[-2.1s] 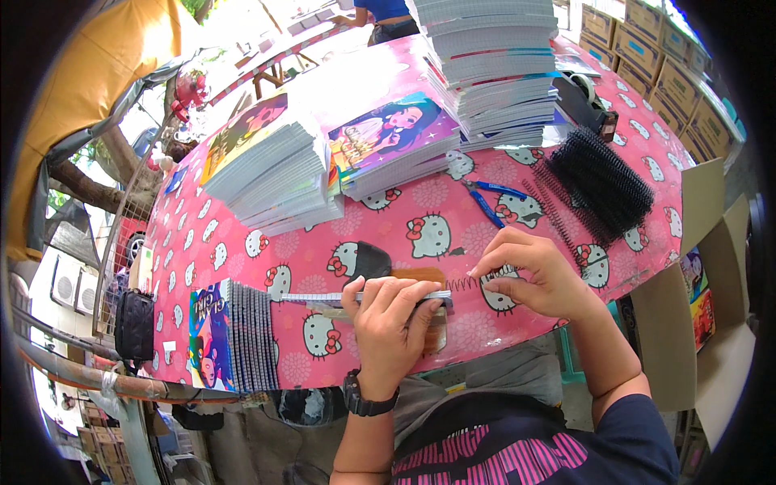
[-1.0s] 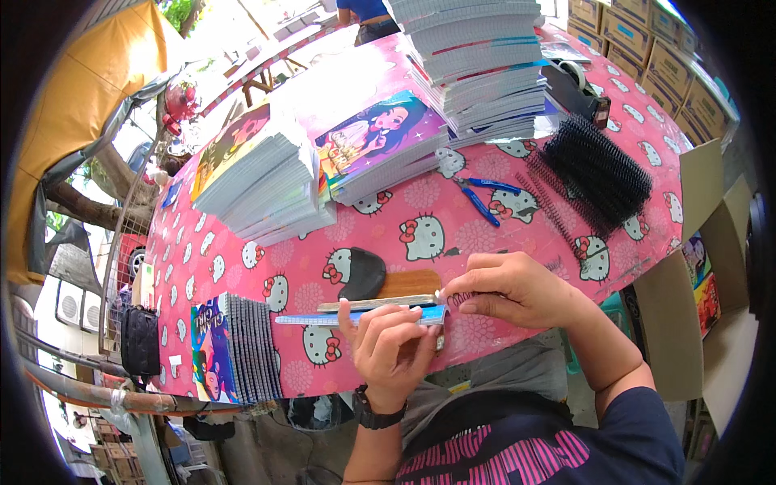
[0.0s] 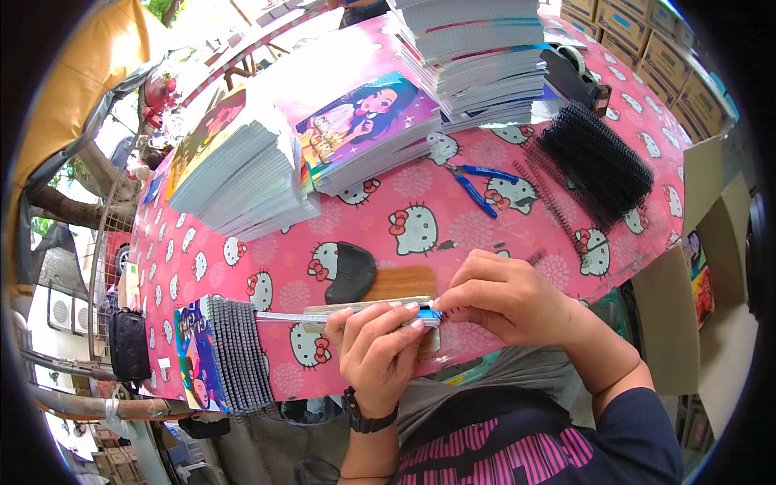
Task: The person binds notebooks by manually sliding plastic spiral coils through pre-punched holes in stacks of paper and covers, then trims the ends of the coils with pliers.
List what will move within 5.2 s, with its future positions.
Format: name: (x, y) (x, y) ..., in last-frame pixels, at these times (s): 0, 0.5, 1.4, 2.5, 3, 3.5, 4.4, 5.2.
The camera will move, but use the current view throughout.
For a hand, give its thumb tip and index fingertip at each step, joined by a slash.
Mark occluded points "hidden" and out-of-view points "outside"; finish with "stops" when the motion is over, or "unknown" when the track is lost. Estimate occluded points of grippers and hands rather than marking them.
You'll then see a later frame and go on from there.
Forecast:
purple Glam Girl notebook: (339, 319) (348, 325) (341, 303) (347, 292) (341, 297) (342, 304) (345, 317) (348, 314)
black spiral coil: (467, 314) (460, 333) (471, 275) (486, 258) (494, 272) (489, 277) (483, 302) (500, 302)
left hand: (422, 325)/(415, 328) (419, 339)/(419, 349) (441, 293)/(427, 287) (445, 280)/(432, 271) (435, 285)/(430, 283) (442, 294)/(436, 291) (448, 308)/(437, 298) (462, 308)/(447, 289)
right hand: (457, 320)/(445, 306) (464, 342)/(451, 330) (462, 282)/(447, 273) (471, 276)/(463, 254) (465, 278)/(461, 264) (461, 286)/(458, 271) (464, 302)/(433, 265) (366, 280)/(343, 254)

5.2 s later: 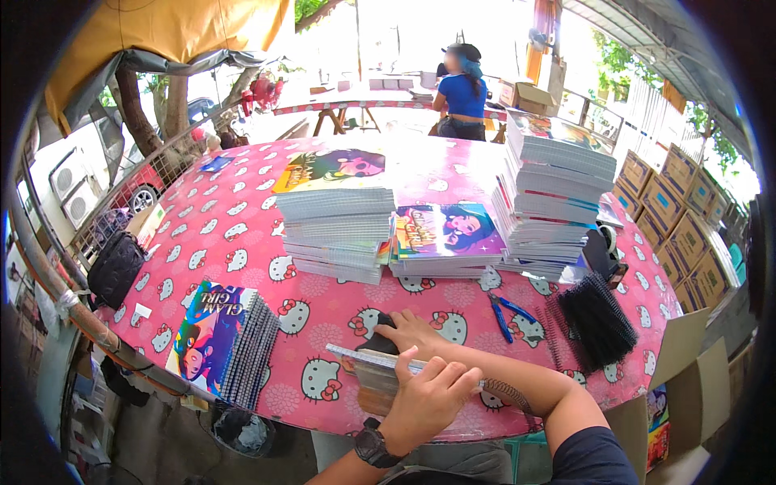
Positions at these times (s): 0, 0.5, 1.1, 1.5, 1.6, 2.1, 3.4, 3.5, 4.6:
purple Glam Girl notebook: (388, 367) (387, 371) (394, 374) (396, 375) (398, 373) (397, 372) (429, 370) (429, 367) (431, 378)
black curved rubber pad: (382, 335) (430, 343) (478, 356) (471, 371) (467, 344) (460, 345) (404, 324) (412, 327) (433, 327)
black spiral coil: (507, 392) (523, 376) (519, 394) (527, 389) (513, 387) (491, 379) (446, 363) (444, 361) (453, 371)
left hand: (477, 390)/(473, 373) (476, 383)/(469, 374) (446, 390)/(438, 349) (421, 380)/(408, 339) (421, 380)/(408, 338) (396, 369)/(353, 327) (367, 356)/(352, 330) (367, 355)/(352, 330) (431, 379)/(425, 366)
right hand: (387, 354)/(377, 325) (431, 359)/(432, 328) (496, 377)/(470, 360) (476, 373)/(458, 353) (473, 370)/(456, 348) (471, 364)/(448, 349) (410, 334)/(395, 327) (410, 334)/(393, 329) (431, 384)/(431, 350)

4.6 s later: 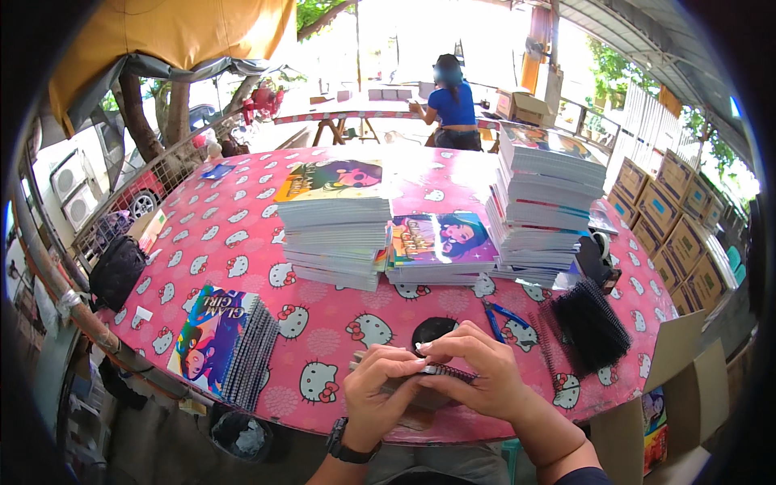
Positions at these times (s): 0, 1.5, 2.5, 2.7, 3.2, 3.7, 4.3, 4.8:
purple Glam Girl notebook: (424, 378) (211, 340) stops
purple Glam Girl notebook: (441, 238) (441, 238) (414, 357) (420, 361) (364, 370) (371, 374) (357, 371) (355, 364)
black spiral coil: (446, 371) (182, 331) (181, 324) stops
black spiral coil: hidden hidden hidden hidden hidden (540, 334) (485, 367) (470, 363)
left hand: (424, 378)/(419, 365) (172, 356)/(169, 346) (347, 377)/(346, 351) (334, 355)/(335, 342) (309, 355)/(298, 328) (312, 339)/(314, 320) (452, 377)/(438, 366) (442, 375)/(440, 364)
right hand: (424, 381)/(423, 349) (446, 305)/(444, 281) (450, 379)/(461, 330) (464, 373)/(464, 354) (444, 364)/(444, 337) (541, 347)/(550, 334) (493, 373)/(483, 356) (467, 371)/(458, 357)

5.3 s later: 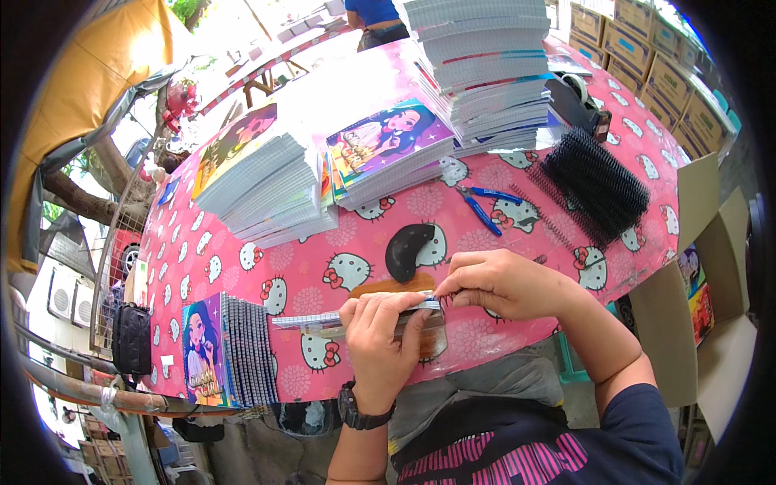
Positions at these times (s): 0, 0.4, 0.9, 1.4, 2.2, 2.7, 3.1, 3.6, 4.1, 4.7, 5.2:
purple Glam Girl notebook: (346, 318) (346, 318) (351, 321) (353, 324) (357, 319) (345, 314) (381, 305) (389, 305) (394, 301) (400, 305) (412, 301)
black curved rubber pad: (405, 250) (405, 250) (404, 254) (458, 252) (466, 299) (430, 288) (444, 264) (438, 279) (404, 272) (374, 257) (400, 257)
black spiral coil: (461, 296) (463, 300) (492, 312) (505, 321) (514, 306) (495, 311) (465, 302) (448, 297) (431, 296) (416, 288) (419, 288)
left hand: (426, 308)/(417, 300) (440, 316)/(429, 300) (445, 321)/(438, 310) (446, 332)/(430, 321) (421, 321)/(385, 283) (422, 317)/(363, 270) (378, 314)/(291, 295) (365, 309)/(305, 290) (362, 309)/(306, 290) (359, 307)/(311, 288) (356, 306)/(319, 286)
right hand: (455, 306)/(441, 293) (455, 311)/(429, 283) (427, 261)/(398, 239) (472, 236)/(461, 225) (471, 288)/(438, 279) (449, 300)/(431, 280) (432, 284)/(418, 270) (407, 287)/(400, 273) (389, 282)/(386, 272) (355, 280)/(356, 269) (392, 282)/(380, 248)

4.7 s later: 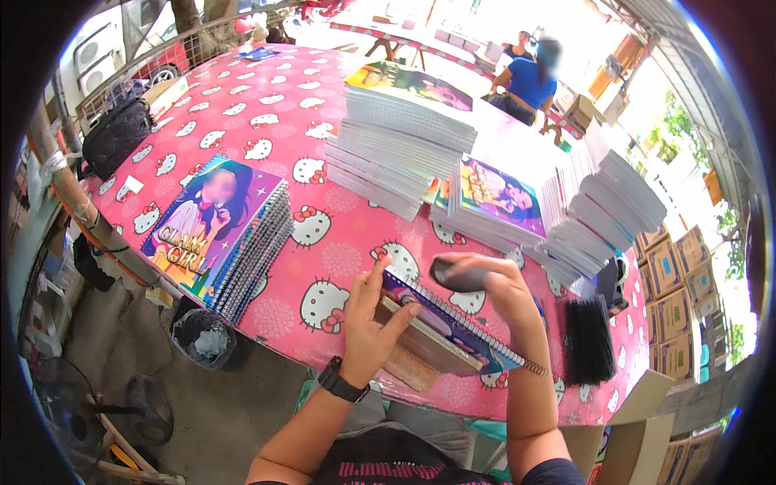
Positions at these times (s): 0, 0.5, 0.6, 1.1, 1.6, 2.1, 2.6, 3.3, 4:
purple Glam Girl notebook: (446, 325) (458, 329) (455, 328) (476, 356) (480, 207) (219, 223) (219, 221) (215, 211) (215, 211)
purple Glam Girl notebook: (501, 196) (501, 196) (501, 196) (501, 196) (501, 196) (501, 196) (501, 196) (504, 198) (465, 302)
black curved rubber pad: (461, 275) (451, 291) stops
black spiral coil: (467, 321) (468, 323) (467, 325) (491, 338) (558, 324) (263, 257) (258, 255) (242, 231) (242, 231)
left hand: (418, 303)/(387, 254) (417, 300)/(399, 259) (417, 301)/(407, 267) (473, 340)/(482, 326) (337, 266)/(292, 211) (147, 228)/(145, 225) (142, 226)/(162, 218) (196, 309)/(166, 280) (374, 322)/(374, 294)
right hand: (465, 285)/(443, 273) (454, 303)/(456, 270) (483, 323)/(482, 278) (483, 347)/(493, 314) (652, 183)/(656, 149) (282, 169)/(288, 159) (283, 177)/(280, 164) (490, 224)/(493, 201) (497, 343)/(520, 308)

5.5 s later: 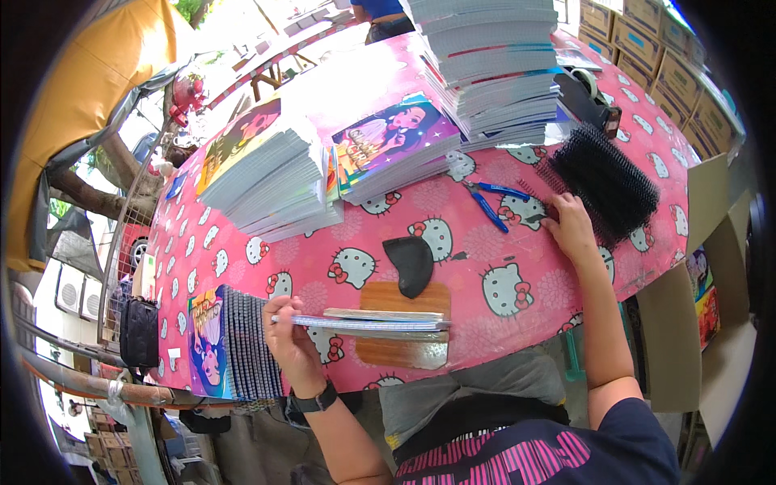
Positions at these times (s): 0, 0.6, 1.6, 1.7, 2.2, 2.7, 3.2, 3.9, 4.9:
purple Glam Girl notebook: (361, 324) (350, 328) (336, 326) (335, 324) (349, 325) (352, 319) (355, 323) (365, 322) (384, 315)
black curved rubber pad: (411, 263) (411, 263) (411, 263) (411, 263) (411, 263) (423, 263) (461, 273) (460, 291) (413, 303)
black spiral coil: (558, 200) (466, 293) (465, 319) (463, 317) (501, 344) (517, 328) (497, 318) (479, 329) (428, 337)
left hand: (279, 316)/(281, 300) (449, 324)/(418, 294) (418, 334)/(411, 321) (419, 324)/(415, 317) (456, 331)/(443, 319) (454, 327)/(446, 313) (427, 331)/(391, 292) (424, 330)/(367, 283) (365, 311)/(301, 293)
right hand: (547, 215)/(547, 196) (481, 305)/(457, 276) (463, 330)/(451, 317) (467, 326)/(453, 312) (444, 289)/(415, 262) (438, 292)/(410, 261) (484, 288)/(449, 279) (452, 306)/(436, 294) (433, 309)/(404, 303)

